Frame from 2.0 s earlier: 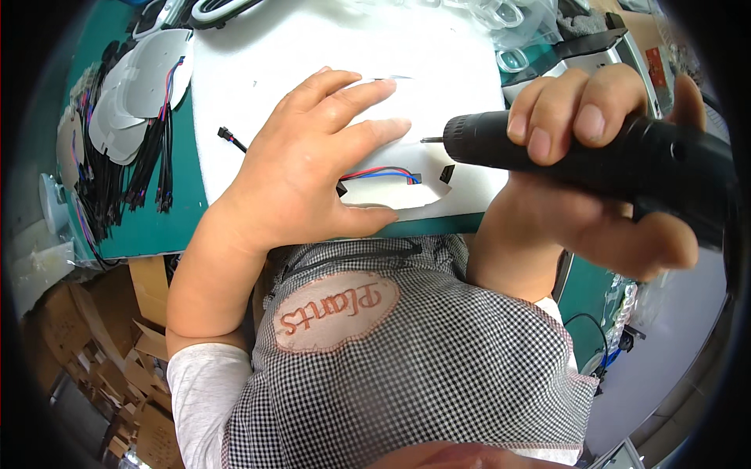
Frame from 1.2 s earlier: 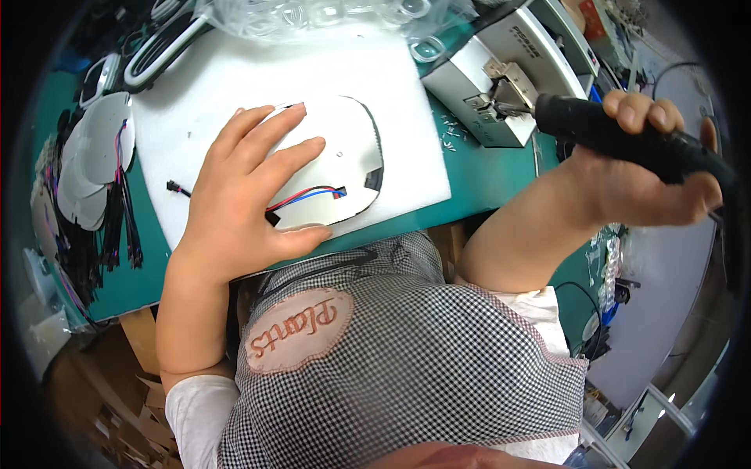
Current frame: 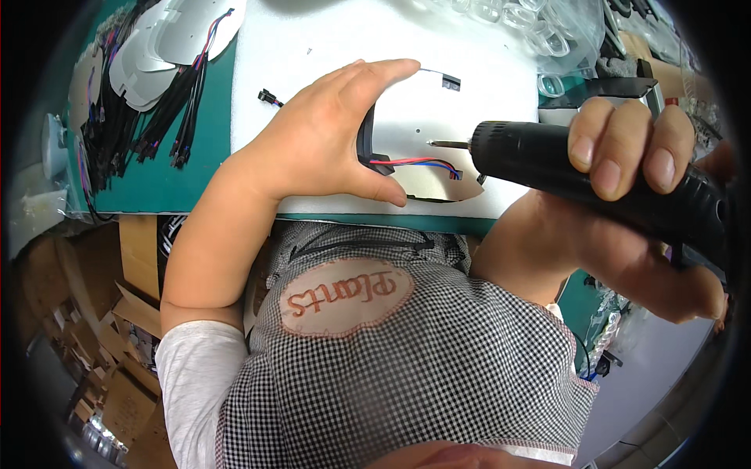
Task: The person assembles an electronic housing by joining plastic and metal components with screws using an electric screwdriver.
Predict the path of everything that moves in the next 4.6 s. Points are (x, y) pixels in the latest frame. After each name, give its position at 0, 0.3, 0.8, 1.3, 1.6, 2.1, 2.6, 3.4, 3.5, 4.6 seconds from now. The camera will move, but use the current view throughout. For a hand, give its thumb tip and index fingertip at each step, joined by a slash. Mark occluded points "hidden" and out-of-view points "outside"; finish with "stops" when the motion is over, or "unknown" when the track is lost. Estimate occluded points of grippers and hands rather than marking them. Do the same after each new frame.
black electric screwdriver: (598, 174) (587, 153) (564, 175) (573, 140) (583, 139) (564, 141) (587, 157) (564, 157) (569, 157) (560, 176)
small silver screw: (429, 143) (418, 132) hidden hidden hidden hidden (393, 138) hidden hidden hidden
left hand: (390, 198)/(420, 68) (392, 193)/(420, 64) (392, 184)/(421, 64) (400, 183)/(420, 63) (396, 203)/(420, 64) (399, 192)/(411, 67) (401, 193)/(418, 70) (402, 192)/(410, 70) (402, 192)/(411, 69) (403, 181)/(411, 68)

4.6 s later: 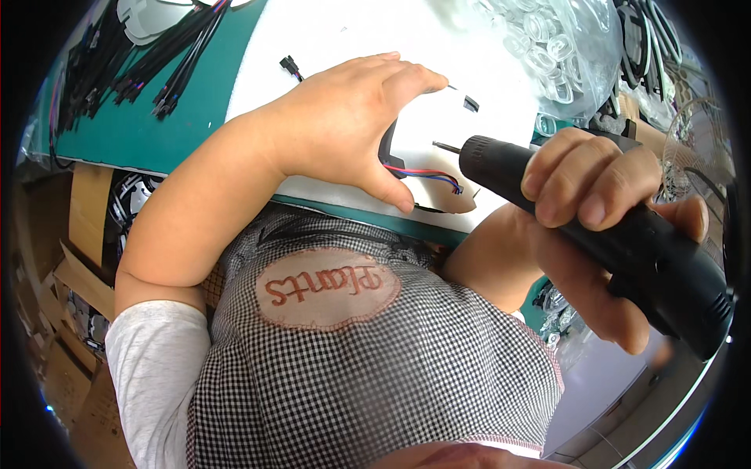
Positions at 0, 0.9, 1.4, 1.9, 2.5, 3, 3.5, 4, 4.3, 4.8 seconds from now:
black electric screwdriver: (593, 220) (595, 196) (601, 214) (591, 186) (564, 225) (564, 221) (565, 223) (572, 230) (586, 237) (590, 209)
small silver screw: hidden hidden hidden hidden (431, 143) (432, 142) (434, 145) (437, 147) (450, 155) (472, 150)
left hand: (400, 183)/(442, 79) (398, 201)/(446, 81) (400, 181)/(437, 80) (396, 186)/(444, 82) (396, 199)/(441, 82) (400, 200)/(440, 82) (397, 215)/(447, 81) (398, 219)/(450, 81) (395, 203)/(453, 84) (387, 196)/(450, 92)
right hand: (602, 392)/(718, 234) (639, 366)/(715, 177) unknown

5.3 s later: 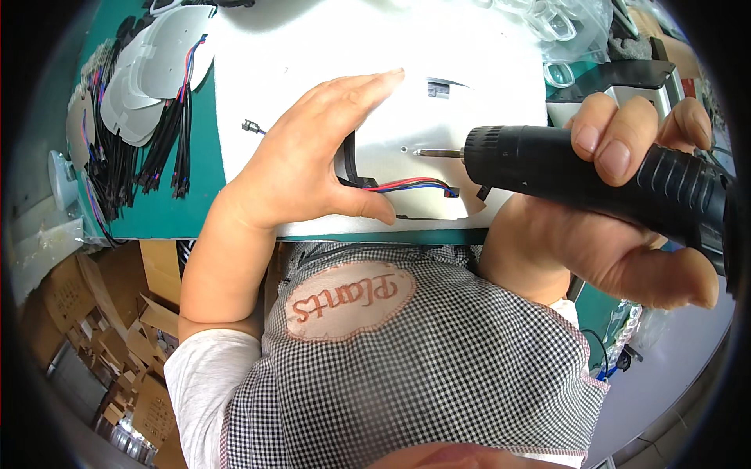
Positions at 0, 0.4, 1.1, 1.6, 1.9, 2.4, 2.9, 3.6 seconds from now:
black electric screwdriver: (593, 176) (596, 172) (607, 186) (605, 181) (604, 176) (611, 174) (636, 137) (643, 60)
housing with metal back plate and wires: (419, 149) (420, 149) (423, 155) (423, 154) (423, 150) (424, 152) (432, 151) (458, 166)
small silver screw: (417, 152) (421, 150) (431, 160) (432, 157) (434, 153) (437, 152) (456, 120) (520, 22)
left hand: (381, 207)/(407, 80) (384, 213)/(407, 79) (385, 230)/(407, 91) (386, 223)/(408, 85) (384, 213)/(410, 83) (369, 220)/(409, 79) (386, 221)/(410, 78) (452, 240)/(464, 93)
right hand: (675, 334)/(689, 134) (677, 328)/(679, 127) (660, 370)/(695, 149) (670, 357)/(691, 140) (663, 354)/(689, 141) (675, 344)/(697, 150) unknown

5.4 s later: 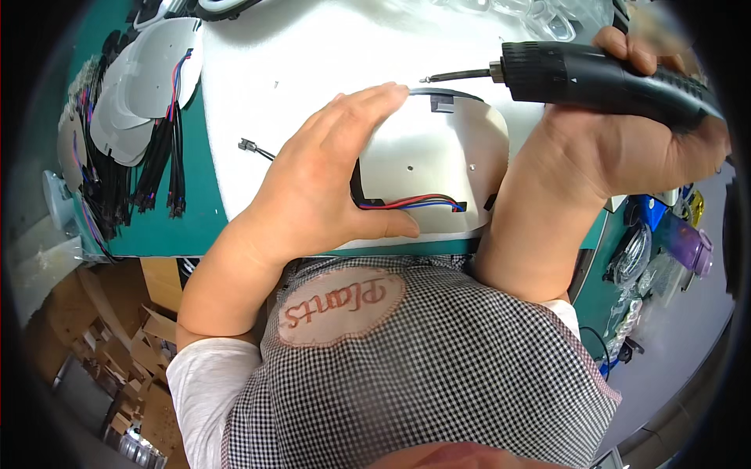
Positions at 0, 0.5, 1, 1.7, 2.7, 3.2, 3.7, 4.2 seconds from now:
black electric screwdriver: (610, 84) (586, 206) (558, 231) (526, 300) (600, 210) (576, 214) (582, 229) (589, 247)
housing with metal back plate and wires: (429, 162) (417, 162) (413, 161) (411, 164) (405, 164) stops
small silver screw: (424, 80) (406, 177) (378, 176) hidden hidden (395, 167) stops
left hand: (404, 222)/(409, 93) (385, 216)/(403, 89) (395, 209)/(403, 87) (405, 206)/(399, 88) (402, 242)/(392, 89) (404, 253)/(392, 85) stops
right hand: (715, 189)/(687, 103) (639, 421)/(718, 200) (582, 435)/(660, 217) unknown

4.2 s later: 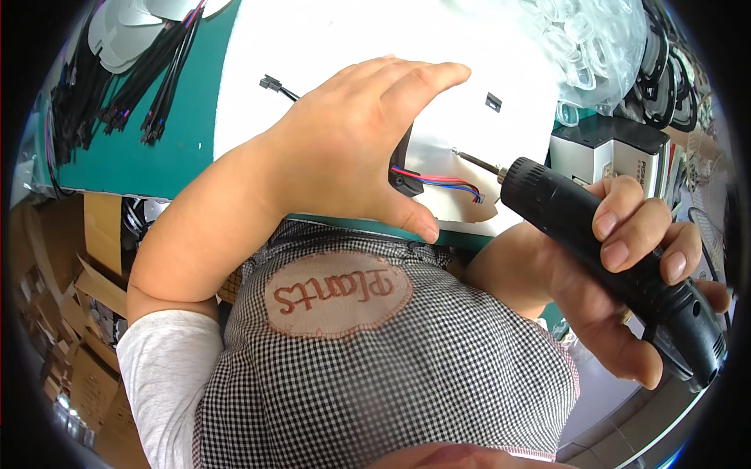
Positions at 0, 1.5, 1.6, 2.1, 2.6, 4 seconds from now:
black electric screwdriver: (613, 252) (628, 235) (631, 244) (622, 271) (608, 289) (610, 239)
small silver screw: (455, 151) (499, 164) (499, 173) hidden hidden hidden
left hand: (421, 236)/(473, 72) (415, 172)/(449, 118) (434, 190)/(460, 146) (461, 218)/(473, 213) (467, 236)/(467, 228) (409, 214)/(437, 79)
right hand: (627, 401)/(711, 318) (660, 346)/(686, 248) (660, 349)/(687, 263) (652, 361)/(680, 286) (641, 380)/(671, 311) (648, 348)/(677, 253)

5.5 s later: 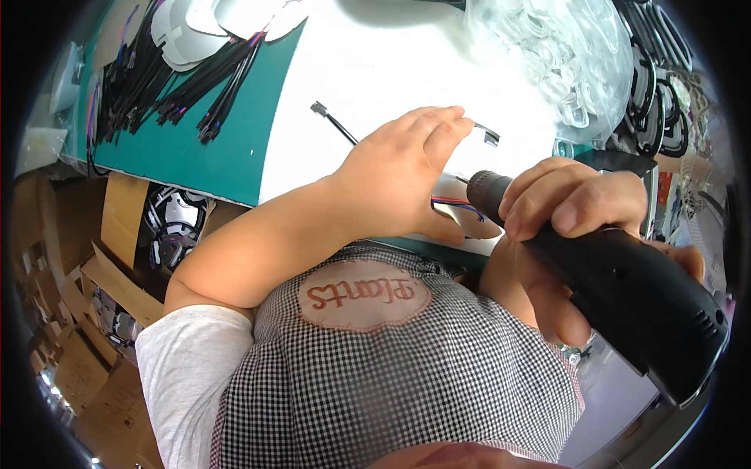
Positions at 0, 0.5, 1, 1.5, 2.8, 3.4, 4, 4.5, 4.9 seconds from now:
black electric screwdriver: (593, 260) (617, 235) (650, 263) (642, 211) (625, 206) (621, 197) (620, 205) (624, 213) (627, 212)
housing with metal back plate and wires: (462, 178) (464, 179) (399, 139) (138, 244) hidden hidden hidden hidden hidden
black and gray open housing: hidden hidden hidden hidden outside (468, 130) (462, 161) stops
left hand: (453, 225)/(466, 122) (454, 227)/(474, 116) (390, 212)/(350, 59) (150, 238)/(121, 260) outside (435, 69)/(439, 89) (426, 219)/(448, 203) (462, 177)/(483, 144) (559, 88)/(560, 84)
right hand: (543, 379)/(711, 271) (636, 359)/(695, 236) (675, 344)/(703, 287) (684, 281)/(689, 229) (651, 241)/(659, 180) (664, 232)/(662, 196) (666, 243)/(665, 210) (663, 253)/(667, 215) (661, 257)/(670, 218)

